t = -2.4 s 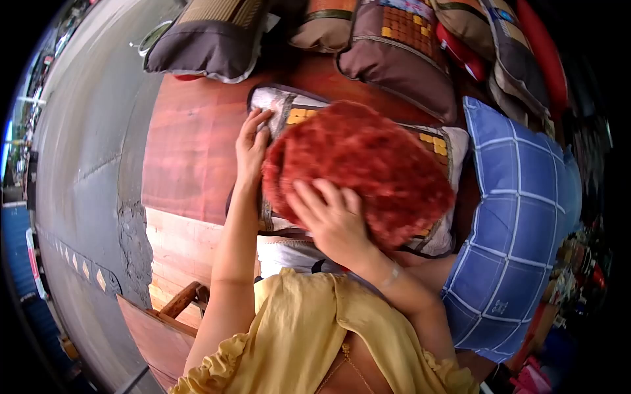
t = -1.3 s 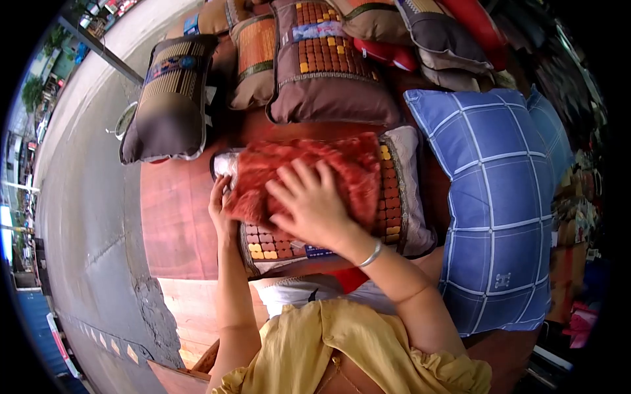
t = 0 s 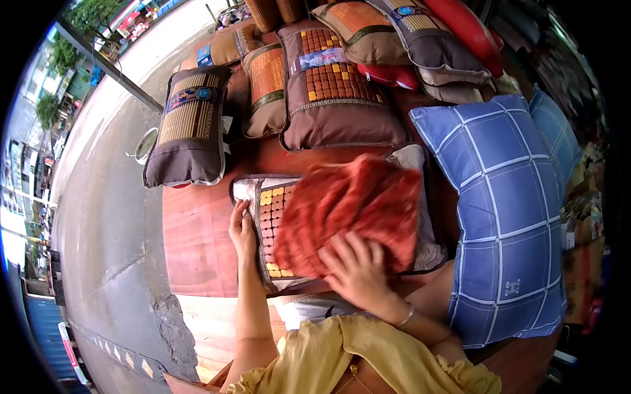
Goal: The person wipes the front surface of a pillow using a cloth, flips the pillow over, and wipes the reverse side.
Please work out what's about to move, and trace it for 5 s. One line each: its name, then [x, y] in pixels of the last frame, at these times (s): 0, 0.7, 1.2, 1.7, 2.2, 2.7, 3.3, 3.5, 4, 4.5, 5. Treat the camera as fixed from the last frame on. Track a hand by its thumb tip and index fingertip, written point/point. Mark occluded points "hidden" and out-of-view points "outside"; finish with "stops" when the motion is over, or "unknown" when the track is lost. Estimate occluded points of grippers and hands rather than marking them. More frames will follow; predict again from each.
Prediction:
red plush cloth: [350, 217] [387, 194] [314, 221] [365, 212] [322, 209] [339, 233] [371, 211] [336, 234] [355, 206] [310, 237] [385, 202]
right hand: [327, 277]/[326, 249] [381, 219]/[395, 183] [295, 245]/[296, 208] [368, 252]/[380, 218] [325, 209]/[328, 176] [337, 274]/[341, 238] [384, 224]/[398, 188] [335, 267]/[339, 231] [361, 204]/[371, 173] [311, 272]/[307, 237] [416, 222]/[423, 197]

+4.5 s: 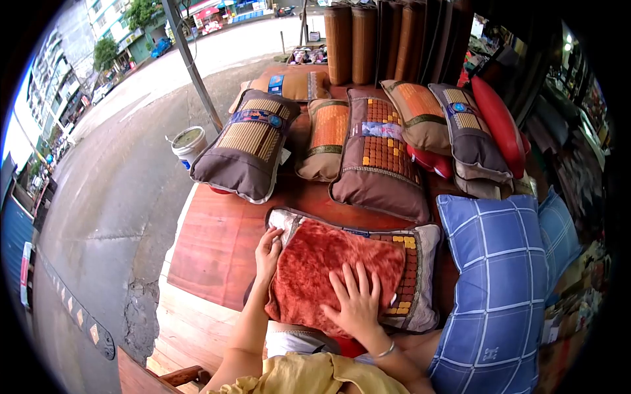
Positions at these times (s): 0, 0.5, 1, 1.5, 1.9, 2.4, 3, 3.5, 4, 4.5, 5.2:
red plush cloth: [333, 276] [399, 265] [405, 233] [402, 296] [402, 232] [397, 281] [414, 244] [358, 246] [374, 263] [368, 260] [367, 257]
left hand: [276, 240]/[280, 231] [274, 240]/[279, 231] [273, 240]/[280, 231] [275, 240]/[280, 230] [277, 243]/[282, 233] [340, 238]/[340, 223] [349, 239]/[346, 224] [336, 226]/[337, 209] [361, 267]/[364, 235] [375, 278]/[379, 247] [381, 290]/[386, 253]
right hand: [323, 305]/[332, 275] [421, 287]/[432, 269] [404, 238]/[419, 223] [398, 329]/[405, 325] [418, 232]/[425, 215] [410, 301]/[423, 288] [431, 267]/[437, 260] [343, 273]/[357, 254] [399, 285]/[403, 246] [393, 288]/[405, 246] [401, 277]/[406, 248]

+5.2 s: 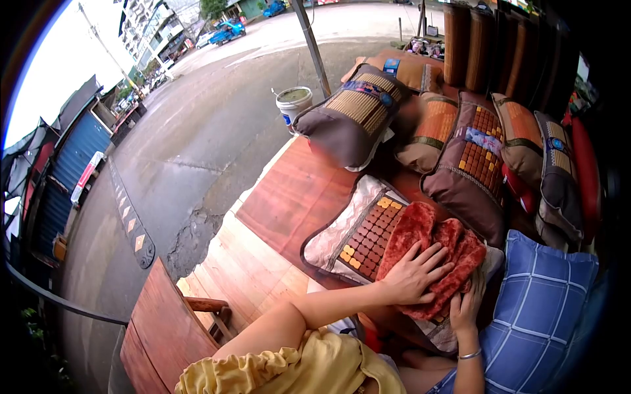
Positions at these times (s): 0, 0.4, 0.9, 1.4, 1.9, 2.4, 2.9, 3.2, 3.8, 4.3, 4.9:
red plush cloth: [432, 258] [356, 230] [393, 240] [351, 220] [377, 235] [344, 219] [365, 232] [400, 253] [350, 212] [373, 217] [426, 237]
left hand: [430, 296]/[451, 261] [357, 241]/[349, 216] [394, 260]/[399, 230] [345, 234]/[343, 214] [370, 261]/[379, 232] [319, 207]/[322, 200] [351, 220]/[354, 201] [397, 284]/[414, 252] [345, 222]/[349, 200] [393, 228]/[401, 212] [454, 264]/[463, 256]

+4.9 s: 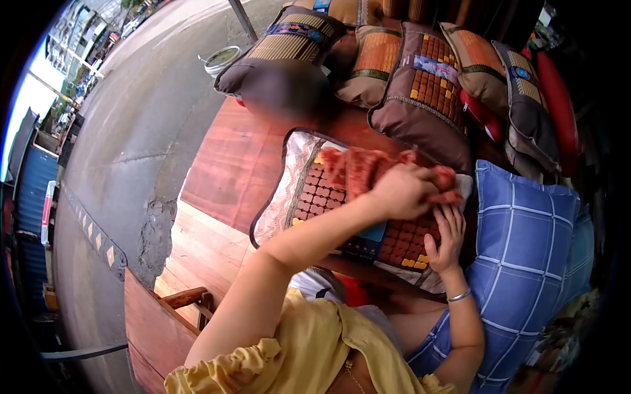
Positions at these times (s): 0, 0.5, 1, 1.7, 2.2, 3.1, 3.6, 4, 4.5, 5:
red plush cloth: [386, 177] [295, 153] [272, 228] [278, 209] [362, 242] [373, 226] [291, 185] [344, 201] [322, 183] [362, 212]
left hand: [425, 204]/[433, 193] [311, 151]/[310, 142] [279, 247]/[277, 232] [285, 216]/[280, 200] [375, 261]/[389, 254] [400, 251]/[411, 236] [306, 161]/[304, 149] [367, 218]/[373, 205] [350, 174]/[351, 164] [387, 231]/[396, 220]

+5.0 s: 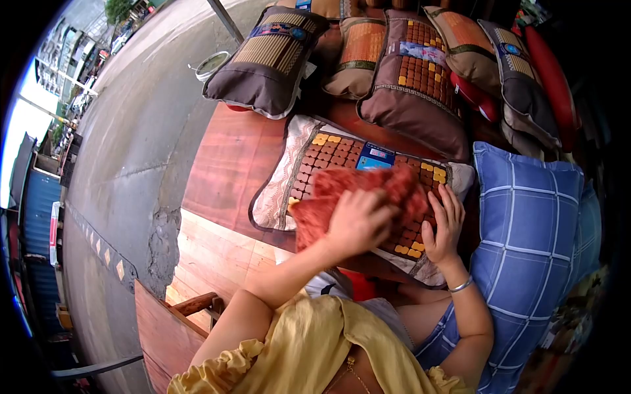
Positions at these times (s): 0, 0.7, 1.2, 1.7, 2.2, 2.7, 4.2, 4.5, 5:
red plush cloth: [357, 205] [296, 177] [365, 196] [293, 168] [365, 192] [304, 163] [395, 207] [348, 176] [324, 186]
left hand: [384, 222]/[392, 210] [315, 163]/[317, 151] [397, 220]/[410, 203] [319, 163]/[321, 148] [408, 214]/[421, 194] [336, 162]/[337, 143] [421, 213]/[438, 178] [357, 156]/[357, 132] [333, 181]/[327, 150]

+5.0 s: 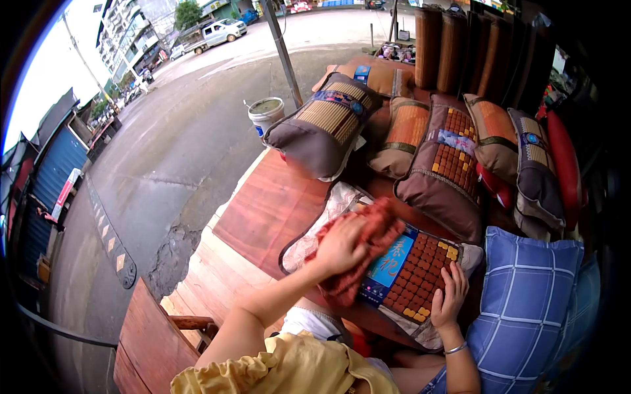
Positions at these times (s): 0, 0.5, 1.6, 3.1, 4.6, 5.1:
red plush cloth: [355, 248] [366, 252] [338, 242] [373, 264] [340, 222] [322, 261]
left hand: [363, 245]/[365, 218] [373, 242]/[375, 218] [338, 235]/[333, 215] [383, 273]/[387, 244] [345, 201]/[341, 193] [322, 265]/[317, 240]

